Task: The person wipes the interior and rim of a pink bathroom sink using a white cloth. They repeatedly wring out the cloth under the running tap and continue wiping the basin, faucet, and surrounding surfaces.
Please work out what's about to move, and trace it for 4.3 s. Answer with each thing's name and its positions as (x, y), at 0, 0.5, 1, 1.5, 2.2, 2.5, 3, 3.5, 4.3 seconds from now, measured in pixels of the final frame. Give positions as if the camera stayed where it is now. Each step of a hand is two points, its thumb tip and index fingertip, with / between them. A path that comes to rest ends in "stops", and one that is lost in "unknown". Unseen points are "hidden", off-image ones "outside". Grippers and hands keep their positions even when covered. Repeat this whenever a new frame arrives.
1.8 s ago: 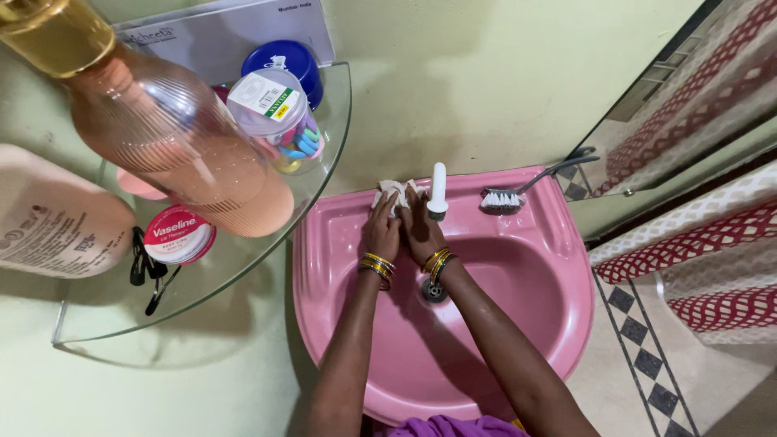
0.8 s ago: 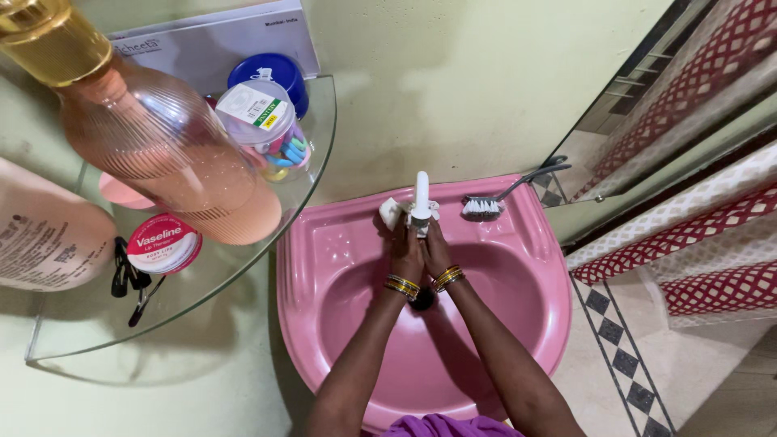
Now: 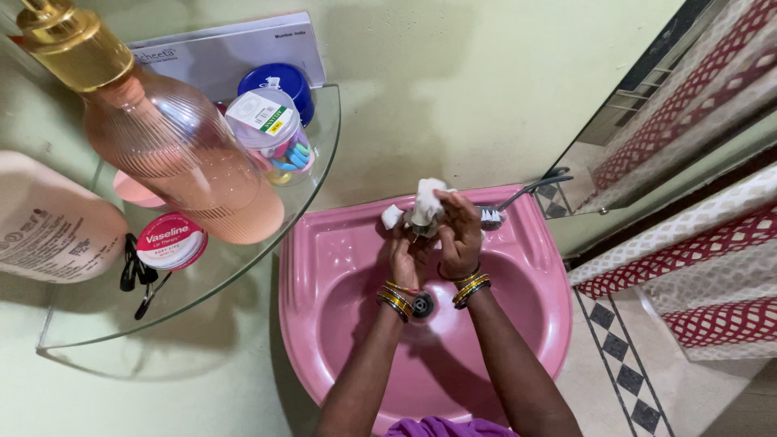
white cleaning cloth: (425, 204) (423, 204) (426, 222) (417, 236) (389, 226) (391, 243) (414, 239) (391, 249) (391, 247)
left hand: (411, 232)/(412, 215) (412, 218)/(411, 203) (421, 227)/(399, 211) (411, 251)/(403, 231) (380, 228)/(376, 212) (382, 245)/(372, 231) (415, 247)/(400, 232) (382, 248)/(368, 238) (382, 250)/(370, 237)
right hand: (440, 224)/(451, 194) (426, 176)/(415, 172) (430, 201)/(429, 196) (433, 228)/(434, 216) (397, 264)/(392, 237) (402, 265)/(404, 241) (428, 240)/(430, 222) (419, 261)/(422, 243) (425, 257)/(417, 247)

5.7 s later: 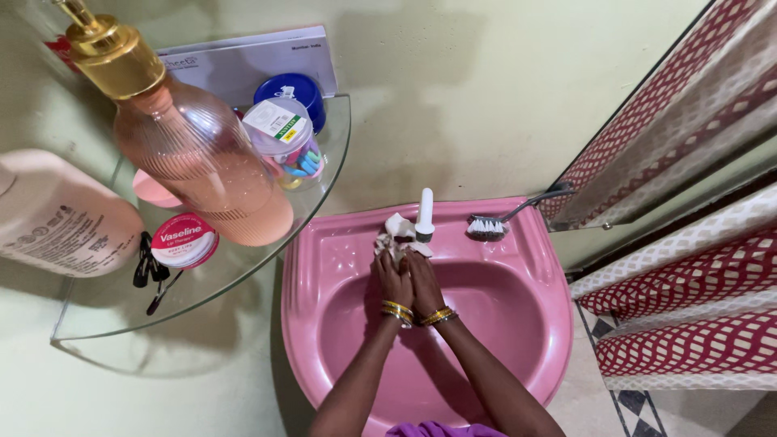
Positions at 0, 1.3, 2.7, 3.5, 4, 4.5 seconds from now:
white cleaning cloth: (401, 248) (363, 245) (349, 241) (340, 224) (336, 214) (364, 225)
left hand: (408, 256)/(389, 243) (374, 260)/(360, 248) (333, 237)/(331, 233) (321, 229)/(311, 204) (307, 214)/(307, 217) (352, 245)/(354, 230)
right hand: (400, 278)/(404, 250) (380, 257)/(379, 235) (376, 257)/(371, 243) (356, 250)/(349, 219) (326, 243)/(325, 217) (358, 259)/(366, 234)

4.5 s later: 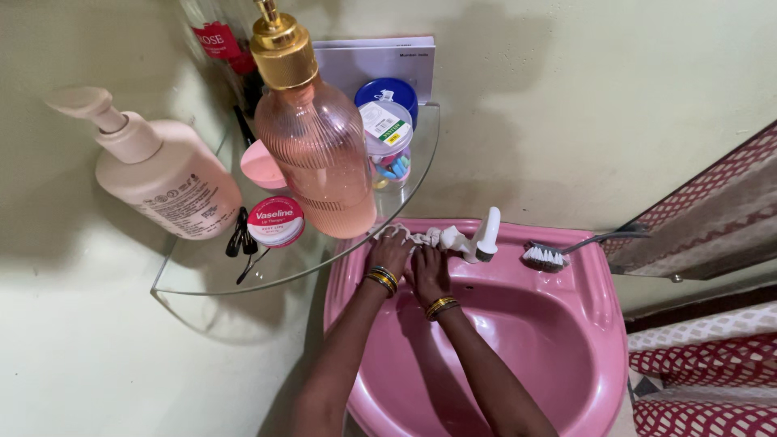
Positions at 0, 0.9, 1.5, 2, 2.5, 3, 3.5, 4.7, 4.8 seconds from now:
white cleaning cloth: (415, 238) (346, 239) (342, 284) (342, 388) (396, 250) (418, 230) (444, 238) (504, 236) (501, 240)
left hand: (400, 255)/(404, 241) (347, 237)/(337, 230) (333, 310)/(332, 295) (347, 396)/(338, 377) (406, 278)/(405, 248) (417, 253)/(430, 235) (460, 268)/(456, 243) (494, 298)/(492, 264) (498, 299)/(492, 264)
right hand: (404, 270)/(415, 246) (359, 244)/(359, 233) (350, 315)/(343, 294) (360, 395)/(349, 381) (412, 279)/(409, 250) (426, 275)/(429, 250) (462, 278)/(464, 258) (494, 254)/(500, 235) (482, 256)/(488, 233)

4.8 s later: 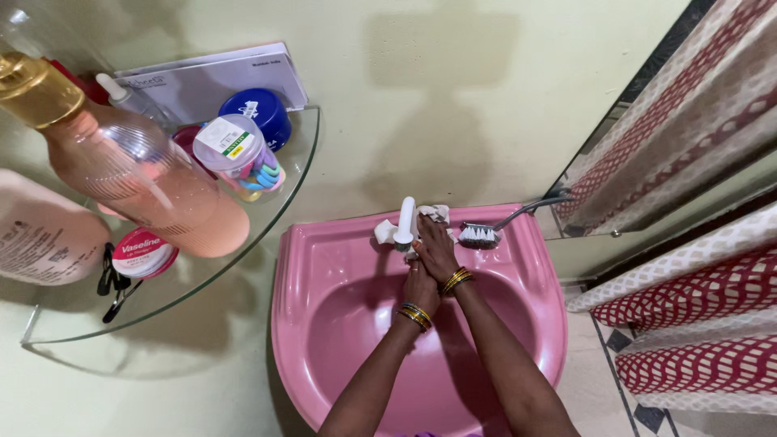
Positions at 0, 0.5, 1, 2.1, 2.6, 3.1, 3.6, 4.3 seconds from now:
white cleaning cloth: (431, 222) (421, 258) (391, 251) (342, 267) (393, 260) (463, 251) (481, 259) (499, 219)
left hand: (439, 280)/(427, 247) (425, 273)/(406, 262) (385, 270)/(375, 244) (329, 282)/(334, 262) (375, 275)/(382, 265) (445, 272)/(450, 254) (473, 268)/(475, 262) (524, 258)/(521, 223)
right hand: (415, 241)/(419, 218) (425, 260)/(425, 251) (397, 278)/(393, 255) (349, 286)/(345, 265) (419, 276)/(410, 262) (481, 275)/(487, 256) (498, 259)/(494, 252) (511, 222)/(509, 205)

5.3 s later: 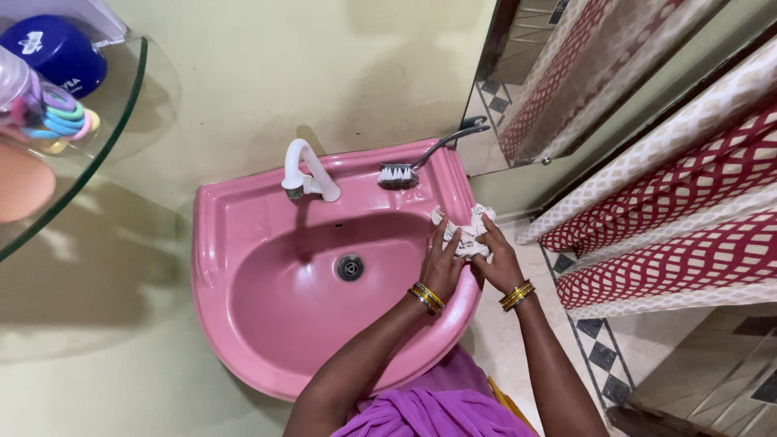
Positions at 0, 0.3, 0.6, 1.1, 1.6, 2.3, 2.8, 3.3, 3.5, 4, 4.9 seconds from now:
white cleaning cloth: (465, 234) (462, 266) (459, 256) (459, 312) (427, 211) (449, 328) (377, 375) (316, 380) (291, 381) (242, 349) (239, 327)
left hand: (460, 260)/(459, 234) (454, 294)/(457, 268) (451, 279)/(452, 253) (447, 325)/(452, 301) (423, 234)/(426, 208) (433, 347)/(438, 325) (370, 399)/(375, 380) (310, 407)/(311, 379) (281, 404)/(274, 373) (236, 368)/(221, 341) (235, 325)/(231, 309)
right hand: (475, 256)/(477, 241) (464, 292)/(468, 272) (466, 276)/(470, 258) (459, 335)/(465, 303) (441, 239)/(434, 219) (451, 347)/(452, 325) (394, 400)/(391, 376) (342, 400)/(329, 382) (325, 403)/(313, 384) (277, 387)/(266, 366) (266, 356)/(253, 345)

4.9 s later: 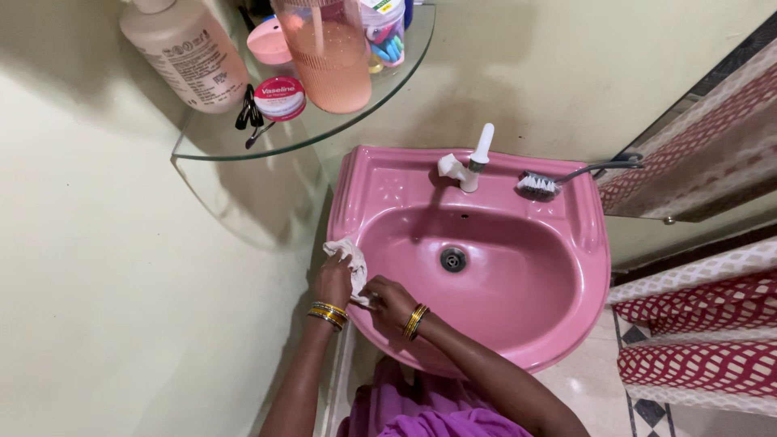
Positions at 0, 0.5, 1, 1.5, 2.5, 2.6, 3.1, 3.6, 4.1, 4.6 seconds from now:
white cleaning cloth: (352, 265) (339, 239) (365, 280) (405, 199) (465, 231) (470, 228) (490, 209) (545, 243) (510, 254) (526, 285)
left hand: (347, 263)/(348, 248) (340, 255)/(336, 241) (357, 277)/(352, 261) (401, 226)/(409, 196) (452, 245)/(464, 231) (455, 245)/(468, 227) (481, 223)/(489, 207) (528, 263)/(540, 256) (490, 275)/(504, 255) (525, 298)/(537, 287)
right hand: (369, 298)/(360, 284) (363, 291)/(360, 281) (376, 294)/(374, 278) (419, 244)/(416, 205) (479, 251)/(476, 238) (485, 252)/(483, 241) (493, 244)/(495, 215) (553, 269)/(554, 250) (522, 278)/(518, 263) (538, 311)/(537, 309)

